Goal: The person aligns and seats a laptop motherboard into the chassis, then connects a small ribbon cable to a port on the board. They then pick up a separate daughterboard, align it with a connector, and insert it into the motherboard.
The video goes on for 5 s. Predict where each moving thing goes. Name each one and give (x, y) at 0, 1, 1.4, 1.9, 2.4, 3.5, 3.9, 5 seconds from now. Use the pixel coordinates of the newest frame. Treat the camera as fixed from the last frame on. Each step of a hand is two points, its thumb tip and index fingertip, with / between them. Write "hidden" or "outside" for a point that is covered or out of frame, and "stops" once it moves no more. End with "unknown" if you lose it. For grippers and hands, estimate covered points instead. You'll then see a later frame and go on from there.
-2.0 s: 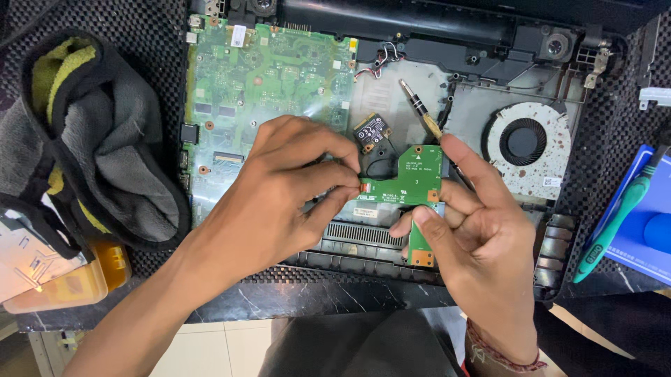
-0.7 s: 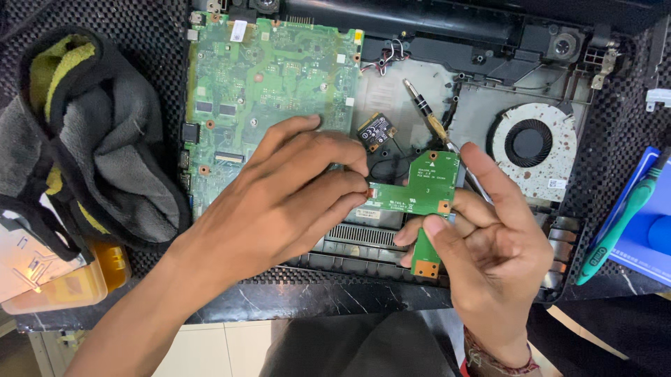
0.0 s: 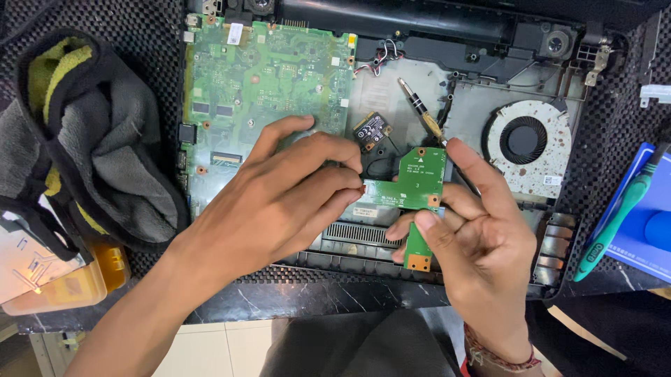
right hand: (421, 218)/(455, 143) (426, 212)/(455, 136) (426, 207)/(449, 137) (432, 217)/(432, 169) (430, 220)/(433, 173) stops

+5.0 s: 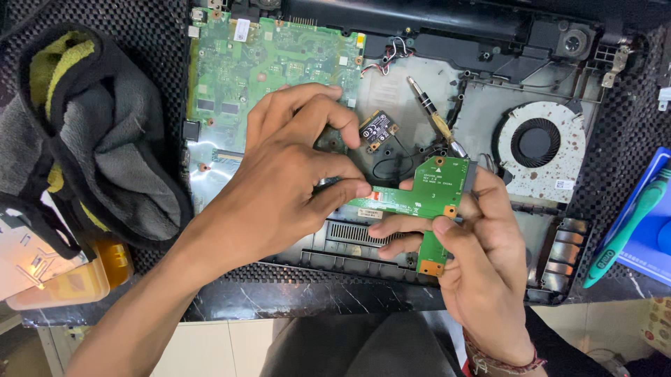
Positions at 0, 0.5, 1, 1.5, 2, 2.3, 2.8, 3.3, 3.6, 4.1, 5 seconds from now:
green L-shaped daughterboard: (429, 200) (430, 200) (439, 202) (440, 213) (442, 213) (441, 213) (446, 214) (442, 214) (443, 216) (439, 217) (443, 214)
left hand: (370, 194)/(355, 194) (352, 169)/(369, 166) (360, 177)/(372, 142) (379, 211)/(379, 221) (384, 212)/(365, 231) (378, 212)/(383, 228) (383, 211)/(375, 231) (379, 217)/(377, 237) (381, 219)/(371, 236) (381, 220)/(363, 244) (379, 215)/(360, 251)
right hand: (439, 215)/(439, 173) (441, 215)/(440, 175) (449, 218)/(451, 183) (452, 230)/(455, 192) (453, 228)/(452, 192) (453, 232)/(457, 194) stops

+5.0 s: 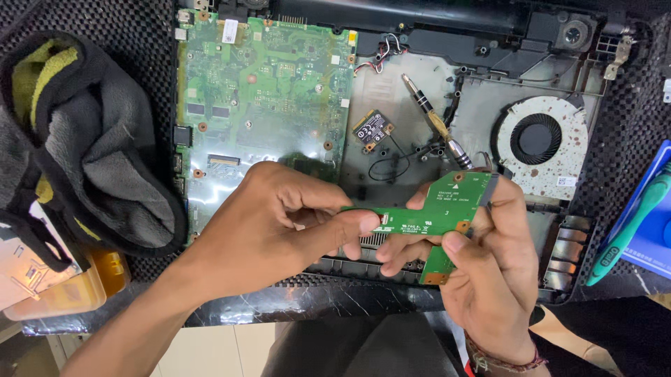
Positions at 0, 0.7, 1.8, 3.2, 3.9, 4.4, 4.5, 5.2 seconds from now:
green L-shaped daughterboard: (439, 217) (441, 216) (393, 247) (349, 206) (381, 202) (393, 199) (394, 199) (369, 204)
small orange ribbon cable: hidden (373, 218) hidden (339, 199) (341, 193) stops
left hand: (372, 220)/(355, 257) (361, 220)/(359, 236) (356, 214)/(358, 248) (291, 199)/(322, 177) (291, 197)/(322, 177) (295, 202)/(329, 174) (295, 201)/(327, 175) (293, 194)/(328, 175)
right hand: (447, 235)/(455, 194) (452, 237)/(461, 197) (368, 231)/(371, 210) (360, 211)/(352, 202) (363, 203)/(357, 199) (344, 199)/(348, 189) (343, 198)/(349, 188) (349, 195)/(359, 194)

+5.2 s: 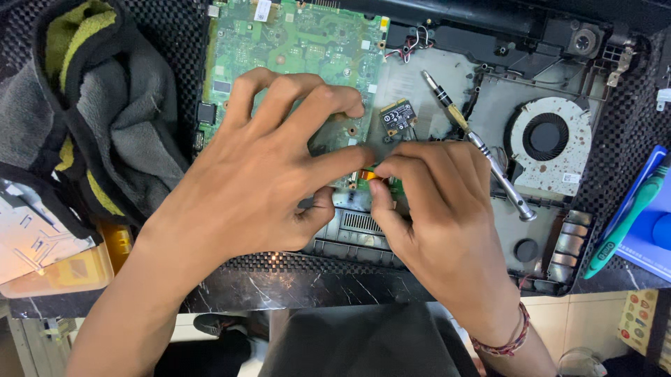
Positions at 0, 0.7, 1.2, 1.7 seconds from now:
green L-shaped daughterboard: (396, 187) (392, 189) (415, 178) (412, 181)
left hand: (322, 174)/(360, 157) (326, 187)/(359, 160) (353, 181)/(363, 143) (353, 185)/(362, 143)

